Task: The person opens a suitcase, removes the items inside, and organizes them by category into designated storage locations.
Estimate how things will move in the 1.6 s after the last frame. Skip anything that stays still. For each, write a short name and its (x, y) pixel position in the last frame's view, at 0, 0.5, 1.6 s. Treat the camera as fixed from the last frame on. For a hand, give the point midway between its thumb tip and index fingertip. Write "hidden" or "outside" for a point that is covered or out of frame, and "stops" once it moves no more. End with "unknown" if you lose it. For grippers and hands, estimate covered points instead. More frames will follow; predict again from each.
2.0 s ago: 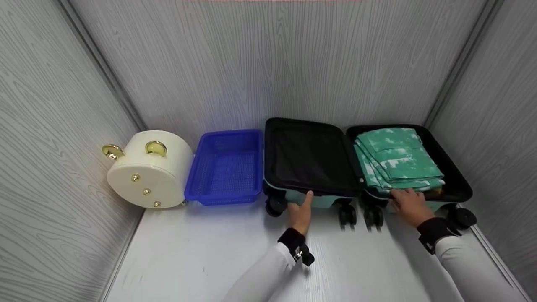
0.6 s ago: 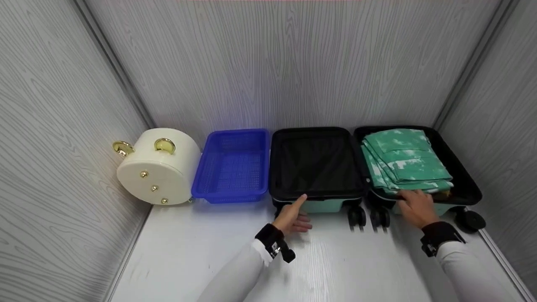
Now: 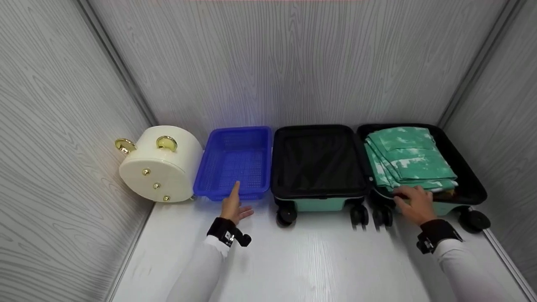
blue plastic basket: (236, 164) (236, 164) (273, 149)
left hand: (231, 185) (231, 184) (235, 170)
right hand: (389, 190) (387, 189) (381, 165)

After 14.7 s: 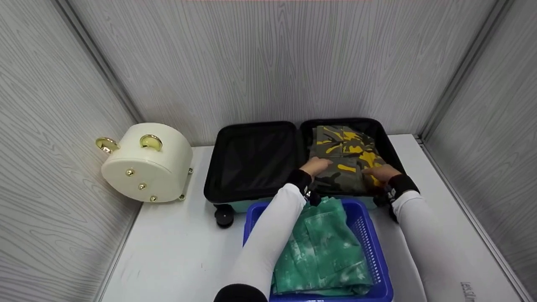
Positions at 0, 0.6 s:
right hand: (366, 166) (357, 157)

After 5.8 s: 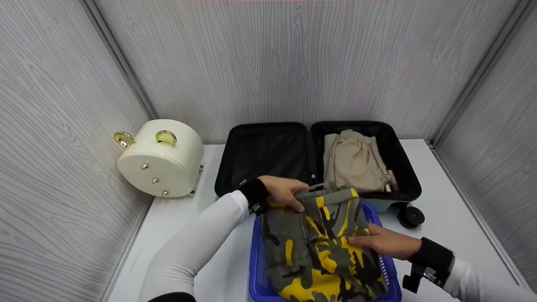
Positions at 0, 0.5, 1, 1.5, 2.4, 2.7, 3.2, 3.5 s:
beige drawstring shorts: (355, 161) (355, 161) (355, 161) (355, 161) (351, 159) (350, 158) (350, 156) (346, 154)
left hand: (303, 203) (301, 210) (302, 201) (320, 219) (314, 170) (320, 162) (319, 150) (329, 149)
right hand: (343, 236) (344, 247) (361, 223) (387, 163) (367, 166) (360, 174) (359, 154) (354, 134)

